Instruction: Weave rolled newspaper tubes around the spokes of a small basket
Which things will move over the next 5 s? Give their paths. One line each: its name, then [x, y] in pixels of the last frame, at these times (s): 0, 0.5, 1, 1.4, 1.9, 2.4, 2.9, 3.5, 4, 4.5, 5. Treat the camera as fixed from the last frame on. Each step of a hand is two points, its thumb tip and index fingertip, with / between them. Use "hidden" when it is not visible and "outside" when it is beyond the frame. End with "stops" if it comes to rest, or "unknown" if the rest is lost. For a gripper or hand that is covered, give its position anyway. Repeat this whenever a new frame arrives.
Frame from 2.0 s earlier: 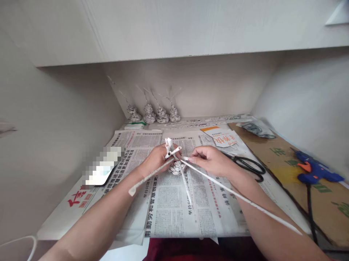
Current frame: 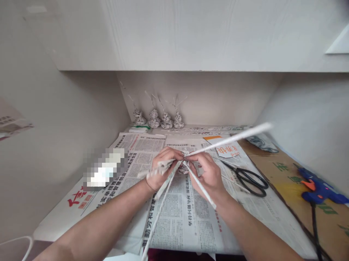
woven newspaper basket with spokes: [183, 164] [183, 153] [189, 157] [190, 159] [190, 173] [187, 174] [185, 176] [183, 174] stops
left hand: [182, 162]/[183, 161] [182, 167]/[186, 165] [184, 171]/[190, 170] [185, 171]/[191, 170] [187, 168]/[190, 167] [185, 166]/[186, 167] [182, 167]/[182, 168] [179, 167]/[179, 167] [183, 161]/[181, 163] [182, 161]/[184, 162] [182, 161]/[183, 160]
right hand: [193, 164]/[187, 160] [192, 162]/[193, 152] [198, 156]/[197, 157] [200, 156]/[199, 158] [196, 158]/[194, 160] [191, 160]/[188, 162] [190, 163]/[188, 166] [187, 164]/[185, 164] [188, 163]/[186, 164] [191, 164]/[186, 166] [188, 165]/[186, 164]

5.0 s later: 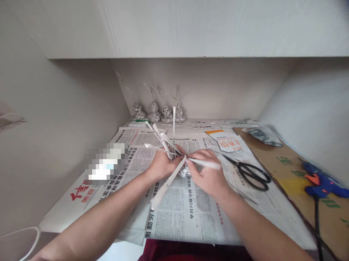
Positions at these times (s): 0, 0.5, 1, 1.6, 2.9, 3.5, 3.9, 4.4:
left hand: [183, 156]/[184, 155] [186, 157]/[188, 158] [186, 165]/[188, 165] [184, 170]/[189, 166] [191, 166]/[187, 159] [186, 164]/[188, 159] [185, 159]/[188, 155] [187, 156]/[186, 159]

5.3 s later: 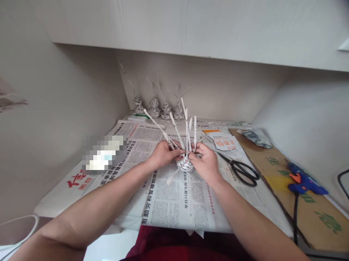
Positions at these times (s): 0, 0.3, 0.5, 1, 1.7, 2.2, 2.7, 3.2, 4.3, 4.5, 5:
right hand: [189, 152]/[189, 148] [190, 151]/[190, 146] [190, 151]/[190, 147] [188, 152]/[188, 149] [187, 155]/[186, 149] [187, 156]/[186, 148] [189, 154]/[190, 155] [186, 158]/[186, 150] [195, 154]/[189, 156] [188, 157]/[187, 154] [191, 155]/[191, 154]

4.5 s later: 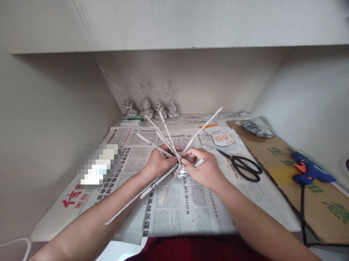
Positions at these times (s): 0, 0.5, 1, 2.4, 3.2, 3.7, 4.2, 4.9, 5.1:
woven newspaper basket with spokes: [182, 170] [183, 169] [183, 169] [182, 170] [185, 170] [186, 171] [187, 173] stops
left hand: [181, 158]/[180, 151] [183, 156]/[182, 154] [179, 155]/[181, 154] [182, 158]/[180, 157] [183, 162]/[189, 162] [184, 161]/[187, 162] [185, 161]/[186, 162] [188, 163]/[185, 159] [188, 164]/[184, 166]
right hand: [185, 161]/[183, 157] [188, 157]/[187, 157] [192, 158]/[185, 159] [187, 157]/[186, 157] [187, 151]/[188, 153] [186, 151]/[186, 153] [186, 152]/[186, 152] [185, 154]/[184, 155] [183, 158]/[179, 158]

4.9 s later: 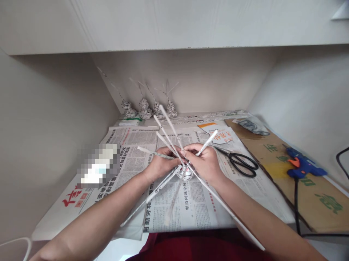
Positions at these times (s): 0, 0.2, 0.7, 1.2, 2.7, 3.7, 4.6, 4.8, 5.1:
woven newspaper basket with spokes: [185, 171] [185, 173] [179, 166] [181, 164] [181, 164] [179, 160] [180, 165] [181, 167] [181, 168]
left hand: [187, 160]/[184, 156] [186, 161]/[182, 163] [179, 153]/[178, 154] [179, 153]/[178, 152] [178, 154]/[177, 153] [174, 152]/[176, 149] [180, 152]/[182, 152] [180, 154]/[183, 154] [179, 157]/[181, 158]
right hand: [184, 151]/[182, 152] [181, 155]/[177, 155] [184, 154]/[177, 151] [186, 150]/[186, 152] [185, 154]/[183, 154] [194, 139]/[200, 132] [184, 147]/[184, 150] [184, 147]/[185, 153] [184, 149]/[184, 153]

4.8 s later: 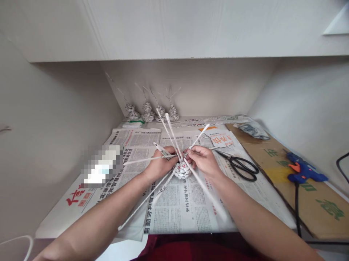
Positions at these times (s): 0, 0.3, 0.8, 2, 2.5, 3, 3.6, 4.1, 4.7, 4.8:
left hand: [181, 156]/[184, 156] [180, 159]/[182, 160] [183, 162]/[184, 162] [180, 158]/[181, 159] [179, 158]/[179, 159] [179, 158]/[178, 154] [179, 165]/[182, 154] [180, 165]/[180, 155] [181, 162]/[181, 157] [182, 161]/[180, 158]
right hand: [185, 150]/[187, 155] [185, 151]/[186, 156] [184, 158]/[179, 156] [184, 153]/[185, 156] [184, 154]/[185, 157] [183, 158]/[183, 157] [186, 154]/[185, 154] [184, 156]/[184, 156] stops

